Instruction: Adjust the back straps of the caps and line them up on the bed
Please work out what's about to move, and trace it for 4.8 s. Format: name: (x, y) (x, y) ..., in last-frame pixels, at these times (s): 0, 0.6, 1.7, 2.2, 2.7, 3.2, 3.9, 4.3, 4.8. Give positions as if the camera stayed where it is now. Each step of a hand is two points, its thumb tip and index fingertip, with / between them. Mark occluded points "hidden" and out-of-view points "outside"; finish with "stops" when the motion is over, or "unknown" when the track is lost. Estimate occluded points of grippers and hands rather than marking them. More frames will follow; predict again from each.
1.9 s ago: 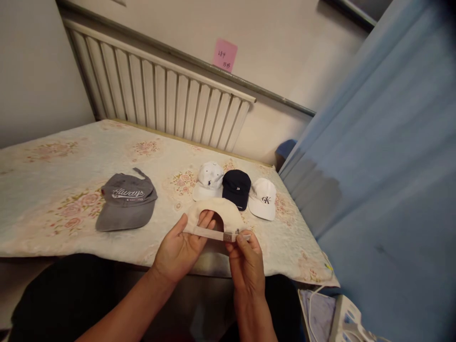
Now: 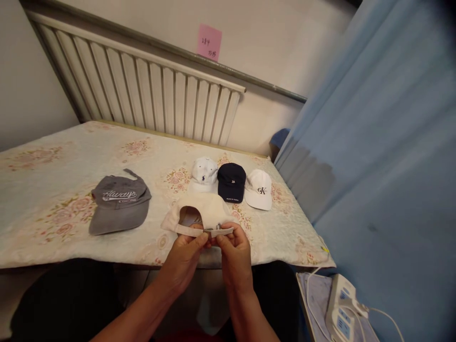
left hand: (210, 233)/(211, 234) (210, 233)/(211, 233) (209, 233)/(211, 238) (211, 244)/(211, 254) (215, 241)/(220, 234) (218, 237)/(213, 242) (219, 237)/(214, 239) stops
right hand: (217, 235)/(223, 228) (213, 237)/(220, 229) (232, 227)/(221, 229) (233, 226)/(226, 232) (231, 229)/(225, 236) (234, 229)/(229, 231) (227, 243)/(227, 231) (218, 241)/(220, 233) (219, 242)/(225, 243)

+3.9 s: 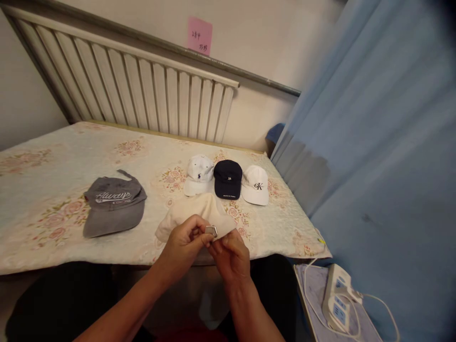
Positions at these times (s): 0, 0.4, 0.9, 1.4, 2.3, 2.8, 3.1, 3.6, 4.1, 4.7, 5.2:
left hand: (213, 234)/(208, 236) (213, 236)/(207, 238) (212, 234)/(206, 236) (210, 232)/(204, 235) (207, 230)/(201, 233) (208, 233)/(202, 235) (206, 231)/(200, 234) (205, 230)/(200, 232) (207, 232)/(202, 236) (205, 237)/(202, 237) (205, 238)/(202, 239)
right hand: (221, 240)/(221, 228) (213, 239)/(215, 230) (214, 239)/(220, 240) (211, 239)/(214, 231) (212, 245)/(212, 233) (211, 245)/(211, 234) (213, 244)/(211, 230) (218, 236)/(216, 223) (217, 235)/(216, 223) stops

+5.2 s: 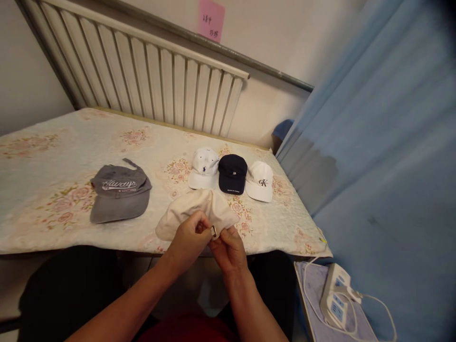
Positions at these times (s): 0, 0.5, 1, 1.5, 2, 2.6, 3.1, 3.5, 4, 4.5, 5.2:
beige baseball cap: (197, 212) (197, 211) (197, 212) (198, 211) (198, 210) (199, 209) (197, 208) (195, 210) (192, 211) (190, 213) (187, 213)
left hand: (211, 231)/(209, 231) (212, 230)/(210, 231) (211, 228)/(212, 229) (212, 226)/(208, 230) (213, 224)/(208, 230) (205, 233)/(204, 234) (209, 231)/(207, 226) (208, 234)/(207, 229) (205, 236)/(207, 231) stops
right hand: (220, 229)/(221, 214) (219, 230)/(221, 213) (220, 229)/(221, 213) (221, 228)/(222, 211) (220, 227)/(220, 212) (220, 227)/(223, 212) (216, 225)/(220, 208) (214, 229)/(218, 210) (213, 227)/(217, 208) (210, 227)/(213, 210) (210, 227)/(212, 214)

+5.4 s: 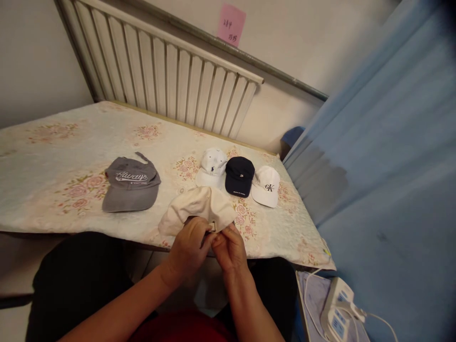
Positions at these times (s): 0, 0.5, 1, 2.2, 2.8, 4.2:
left hand: (212, 234)/(212, 232) (212, 246)/(211, 252) (208, 234)/(209, 233) (213, 231)/(210, 228) (212, 231)/(206, 229) (214, 234)/(216, 229)
right hand: (220, 225)/(222, 215) (223, 223)/(223, 219) (223, 223)/(224, 211) (216, 228)/(218, 222) (218, 228)/(222, 220) (215, 233)/(219, 232)

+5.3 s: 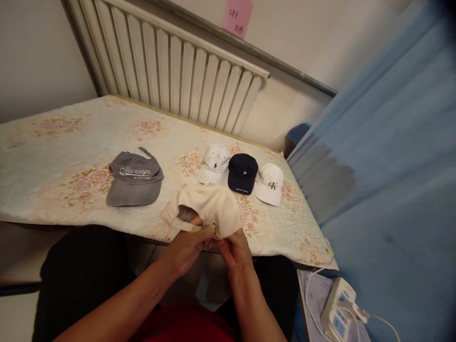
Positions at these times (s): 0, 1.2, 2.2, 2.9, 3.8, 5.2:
beige baseball cap: (203, 209) (204, 209) (204, 209) (204, 210) (213, 210) (209, 215)
right hand: (217, 230)/(221, 217) (226, 227)/(222, 215) (219, 233)/(220, 214) (221, 240)/(220, 223) (227, 230)/(229, 219) unknown

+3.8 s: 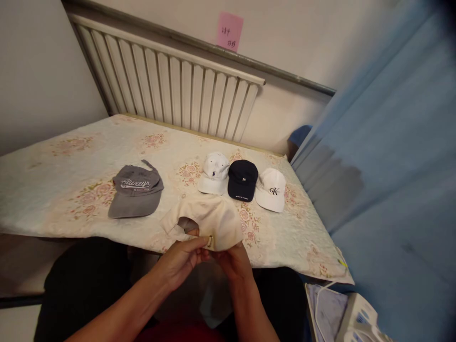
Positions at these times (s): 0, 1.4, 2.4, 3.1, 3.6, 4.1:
beige baseball cap: (204, 221) (198, 227) (193, 220) (198, 221) (200, 221) (207, 216)
left hand: (210, 238)/(208, 238) (202, 243)/(201, 241) (199, 236)/(198, 234) (202, 235)/(202, 236) (201, 236)/(204, 235) (191, 222)/(202, 214)

